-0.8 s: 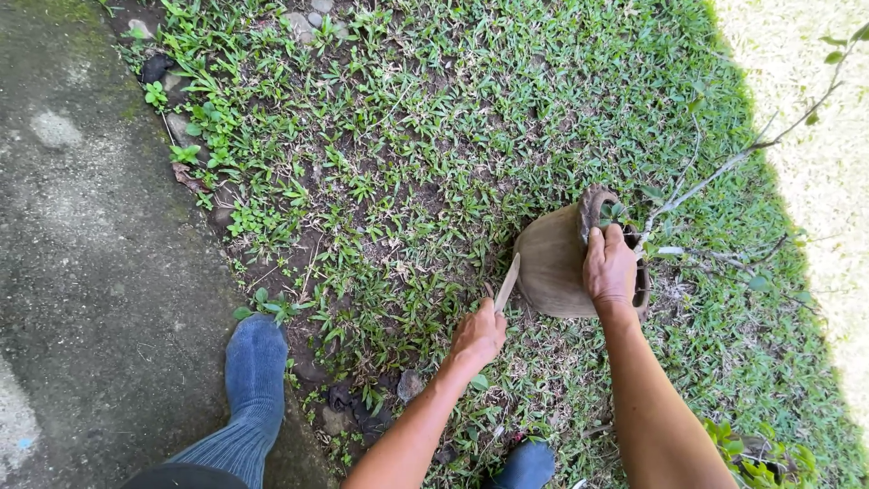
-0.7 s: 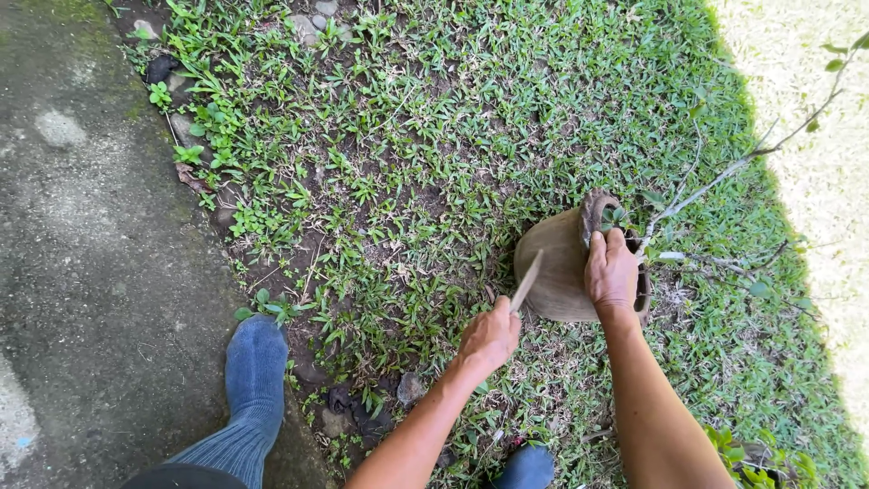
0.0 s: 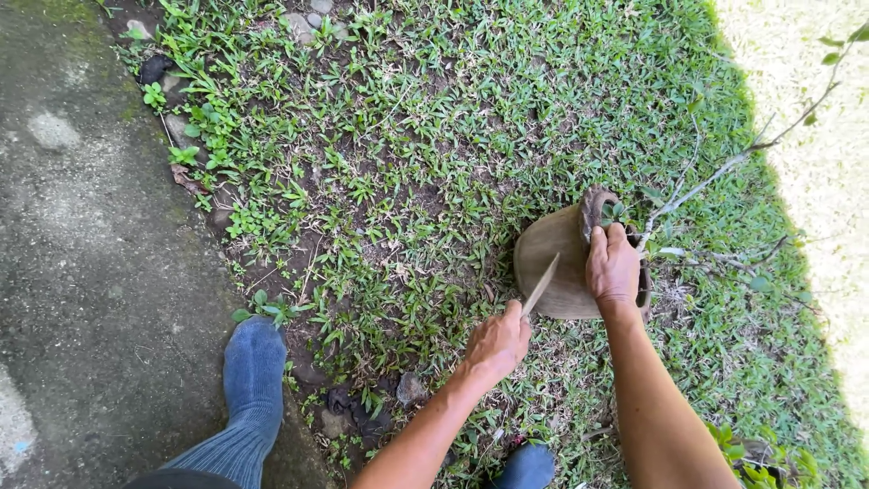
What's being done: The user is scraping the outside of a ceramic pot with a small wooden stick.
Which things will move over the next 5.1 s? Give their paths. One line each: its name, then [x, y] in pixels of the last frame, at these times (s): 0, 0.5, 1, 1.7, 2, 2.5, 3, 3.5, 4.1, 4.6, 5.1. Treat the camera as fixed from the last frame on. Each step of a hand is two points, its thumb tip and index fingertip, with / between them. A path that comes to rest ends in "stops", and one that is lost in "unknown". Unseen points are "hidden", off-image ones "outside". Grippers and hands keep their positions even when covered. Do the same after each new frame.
small wooden stick: [539, 287] [517, 287] [504, 290] [513, 279] [545, 278] [520, 281] [506, 285] [514, 283] [524, 279] [529, 280] [511, 285]
left hand: [523, 318]/[517, 320] [505, 321]/[499, 322] [494, 317]/[488, 318] [504, 310]/[497, 312] [534, 309]/[525, 310] [510, 311]/[504, 314] [498, 311]/[490, 310] [503, 311]/[498, 315] [511, 310]/[504, 313] [516, 311]/[510, 312] [502, 314]/[495, 317]

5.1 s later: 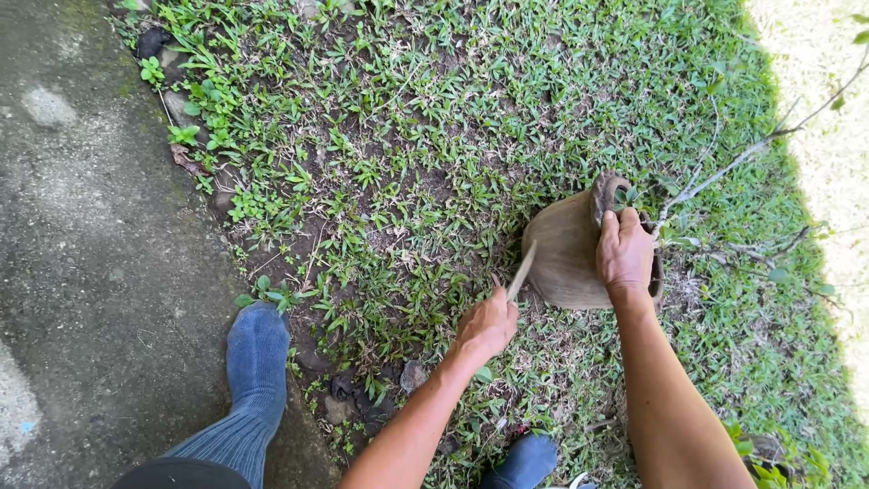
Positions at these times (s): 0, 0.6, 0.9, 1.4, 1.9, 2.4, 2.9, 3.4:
small wooden stick: [520, 274] [519, 284] [546, 280] [521, 280] [568, 287] [540, 281] [524, 283] [518, 297]
left hand: [510, 304]/[502, 306] [507, 315]/[501, 312] [528, 311]/[521, 314] [514, 311]/[508, 314] [552, 321]/[544, 320] [533, 314]/[530, 316] [526, 311]/[522, 317] [515, 336]/[508, 323]

